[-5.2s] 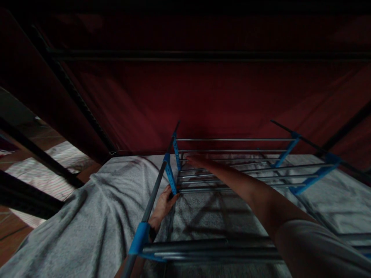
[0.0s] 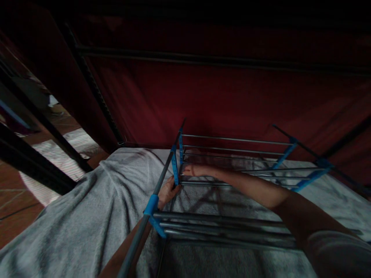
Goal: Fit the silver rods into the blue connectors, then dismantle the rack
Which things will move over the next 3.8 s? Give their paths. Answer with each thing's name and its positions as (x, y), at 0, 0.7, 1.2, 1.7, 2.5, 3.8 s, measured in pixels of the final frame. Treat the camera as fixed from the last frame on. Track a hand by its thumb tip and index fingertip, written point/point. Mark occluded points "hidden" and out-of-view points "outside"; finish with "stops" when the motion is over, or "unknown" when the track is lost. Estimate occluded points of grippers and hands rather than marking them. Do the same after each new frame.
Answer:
silver rod rack with blue connectors: (238, 188) (236, 187) (228, 187) (236, 187) (240, 187) (240, 189)

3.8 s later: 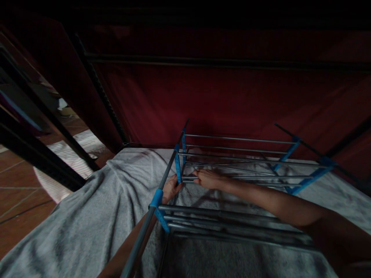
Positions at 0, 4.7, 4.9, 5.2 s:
left hand: (182, 184)/(184, 179) (182, 165)/(187, 169) stops

